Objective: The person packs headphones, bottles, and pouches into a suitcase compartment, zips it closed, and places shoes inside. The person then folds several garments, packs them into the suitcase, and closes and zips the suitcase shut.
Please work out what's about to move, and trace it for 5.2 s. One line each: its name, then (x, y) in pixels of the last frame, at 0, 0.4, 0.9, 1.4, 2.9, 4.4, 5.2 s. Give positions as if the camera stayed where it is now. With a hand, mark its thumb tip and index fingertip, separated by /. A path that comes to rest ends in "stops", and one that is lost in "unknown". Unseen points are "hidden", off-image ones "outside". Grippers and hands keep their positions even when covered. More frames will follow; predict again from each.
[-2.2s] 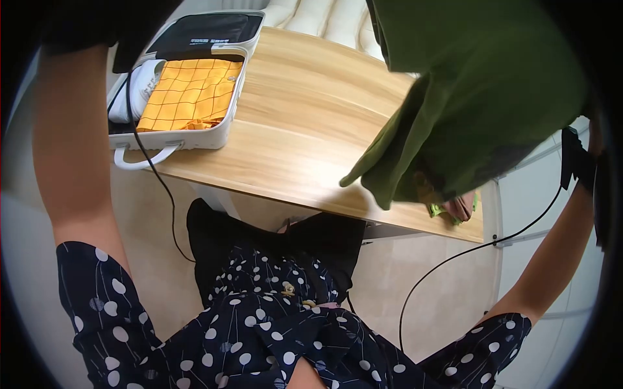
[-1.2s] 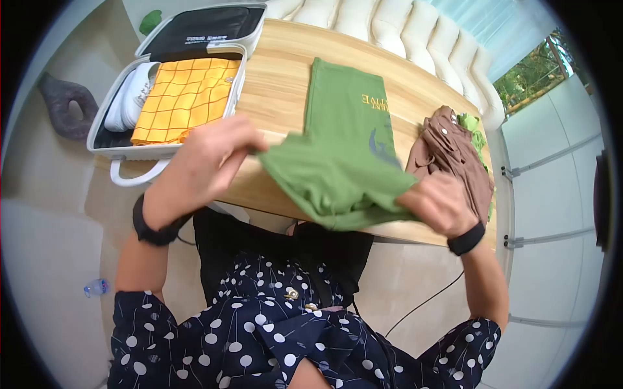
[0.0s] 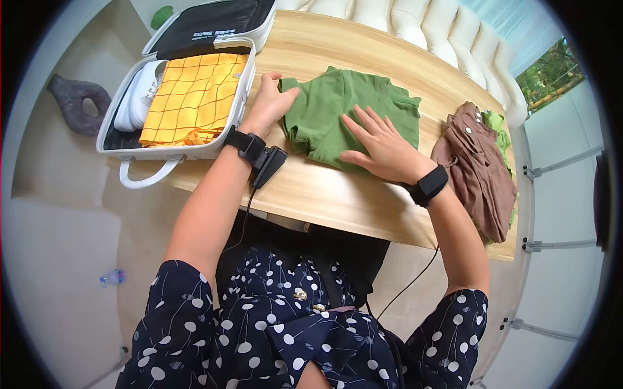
olive green T-shirt: (350, 115) (360, 116) (366, 137) (364, 125) (350, 140) (337, 179) (323, 180)
left hand: (295, 89)/(275, 77) (304, 71)/(287, 54) (348, 128)/(341, 86) (313, 147)/(333, 132) (315, 173)/(318, 150) (287, 207)/(329, 188) (281, 223)/(313, 200)
right hand: (342, 162)/(344, 119) (325, 179)/(327, 131) (348, 83)/(344, 94) (377, 117)/(377, 105) (377, 201)/(357, 170) (375, 229)/(356, 217) (388, 231)/(379, 207)

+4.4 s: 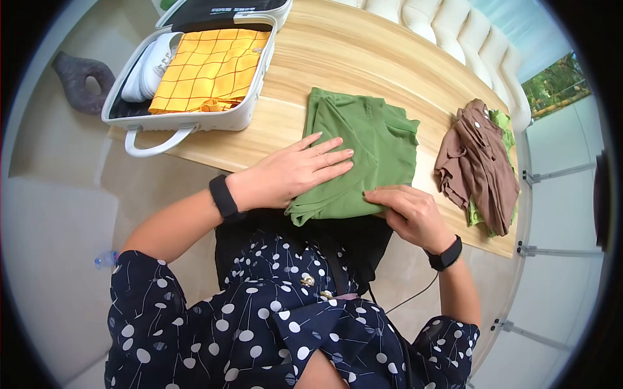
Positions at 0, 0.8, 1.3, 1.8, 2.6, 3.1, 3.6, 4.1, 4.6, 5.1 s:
olive green T-shirt: (358, 156) (345, 156) (332, 174) (320, 164) (211, 22) (215, 48) (212, 51) (202, 56) (208, 55) (210, 66)
left hand: (303, 184)/(348, 166) (299, 198)/(333, 176) (270, 200)/(297, 180) (255, 193)/(268, 176) (140, 78)/(156, 47) (141, 83)/(159, 70) (186, 96)/(177, 102) (258, 122)/(244, 117) (164, 66)/(169, 69) (159, 92)/(152, 98)
right hand: (390, 210)/(374, 196) (402, 214)/(395, 188) (383, 150)/(387, 127) (342, 131)/(350, 118) outside outside (265, 77)/(271, 46) (264, 45)/(254, 36) (271, 7)/(266, 7) (195, 26)/(185, 25)

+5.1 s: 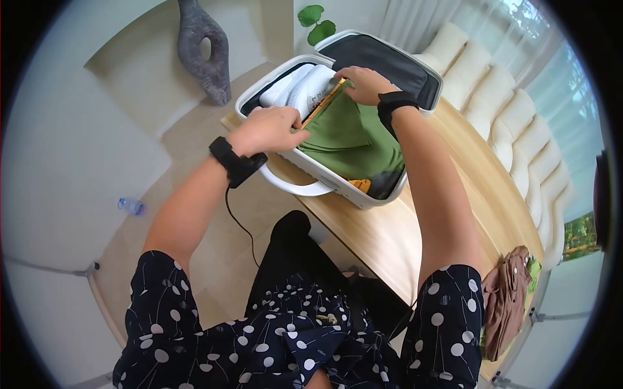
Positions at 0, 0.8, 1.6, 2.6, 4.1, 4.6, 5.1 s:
brown shorts with straps: (506, 300) (506, 300) (506, 300) (503, 296) (504, 262) (510, 259) (512, 265)
left hand: (304, 133)/(291, 129) (301, 134)/(301, 113) (373, 215)/(385, 190) (487, 248)/(479, 249) (500, 198)/(495, 199) (480, 172)/(485, 171) (497, 168)/(504, 171)
right hand: (348, 88)/(338, 79) (360, 85)/(352, 71) (410, 133)/(407, 121) (508, 257)/(515, 259) (491, 220)/(499, 206) (478, 244)/(496, 227) (473, 239)/(493, 223)

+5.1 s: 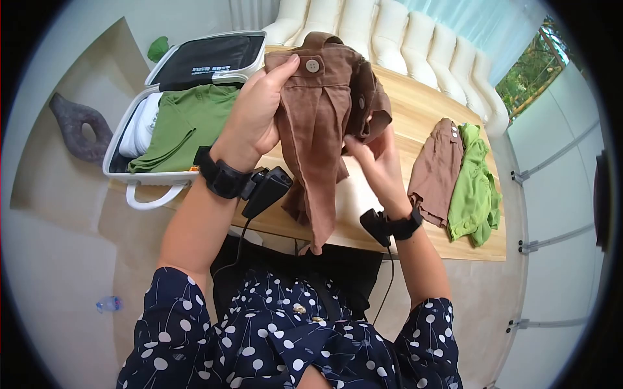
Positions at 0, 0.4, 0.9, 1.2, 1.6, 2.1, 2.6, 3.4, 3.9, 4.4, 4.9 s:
brown shorts with straps: (316, 126) (328, 129) (374, 110) (362, 98) (367, 143) (340, 139) (340, 114) (336, 109) (331, 171) (292, 177) (291, 182)
left hand: (294, 57)/(312, 53) (288, 41)/(309, 39) (296, 0)/(308, 7) outside/(317, 2) (384, 48)/(371, 55) (369, 71)/(367, 61) (355, 47)/(358, 37) (310, 48)/(317, 44) (331, 185)/(344, 168) (287, 120)/(304, 127) (306, 135)/(303, 127)
right hand: (346, 144)/(365, 114) (382, 124)/(404, 114) (461, 57)/(439, 48) (458, 57)/(441, 50) (372, 85)/(380, 65) (381, 100)/(381, 64) (399, 43)/(406, 27) (435, 22)/(426, 25) (384, 125)/(394, 128) (329, 129)/(326, 125) (356, 154)/(362, 161)

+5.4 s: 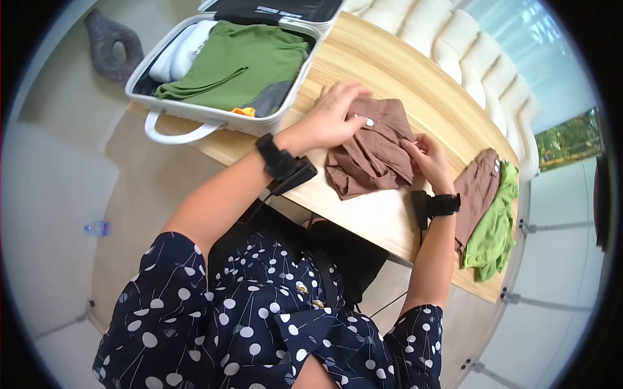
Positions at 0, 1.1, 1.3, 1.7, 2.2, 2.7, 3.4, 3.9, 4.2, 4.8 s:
brown shorts with straps: (372, 148) (372, 135) (371, 136) (372, 159) (290, 22) (165, 72) (172, 84) (173, 82) (171, 81) (167, 79)
brown shorts with paired white buttons: (475, 193) (475, 193) (475, 193) (475, 193) (475, 193) (475, 193) (475, 193) (475, 193) (475, 193) (451, 191)
left hand: (362, 122)/(358, 88) (353, 121)/(351, 105) (346, 119)/(342, 98) (350, 137)/(373, 123) (174, 80)/(171, 73) (182, 108)/(172, 107) (151, 84)/(153, 73) (169, 91)/(164, 65) (278, 24)/(282, 6) (430, 124)/(428, 128)
right hand: (403, 142)/(407, 147) (401, 141)/(404, 139) (394, 136)/(400, 122) (374, 163)/(373, 136) (290, 6)/(288, 14) (156, 67)/(171, 66) (161, 72)/(160, 63) (182, 96)/(174, 87) (372, 30)/(370, 19) (456, 164)/(464, 162)

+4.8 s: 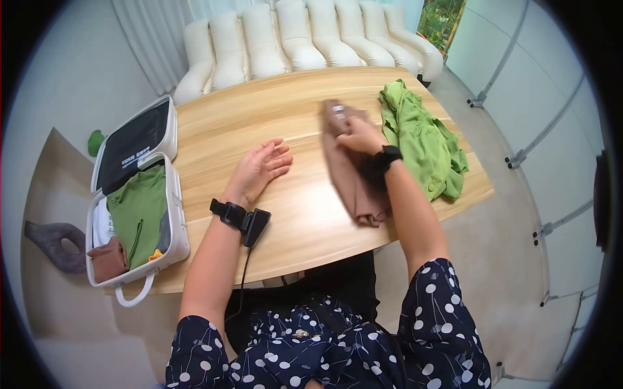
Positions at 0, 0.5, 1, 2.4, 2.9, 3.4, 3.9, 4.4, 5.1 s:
brown shorts with paired white buttons: (352, 165) (277, 173) (239, 184) (235, 167) (242, 87) (248, 113) (213, 50) outside (184, 231)
left hand: (272, 144)/(281, 144) (250, 139)/(260, 135) (246, 142)/(259, 138) (214, 120)/(244, 107) (176, 20)/(191, 8) (172, 20)/(186, 14) (104, 7)/outside (304, 64)/(304, 54) (283, 48)/(272, 34)
right hand: (339, 140)/(348, 130) (308, 128)/(309, 125) (282, 155)/(277, 139) (335, 71)/(327, 64) outside outside (444, 2)/outside (336, 60)/(304, 21) (308, 47)/(314, 31)

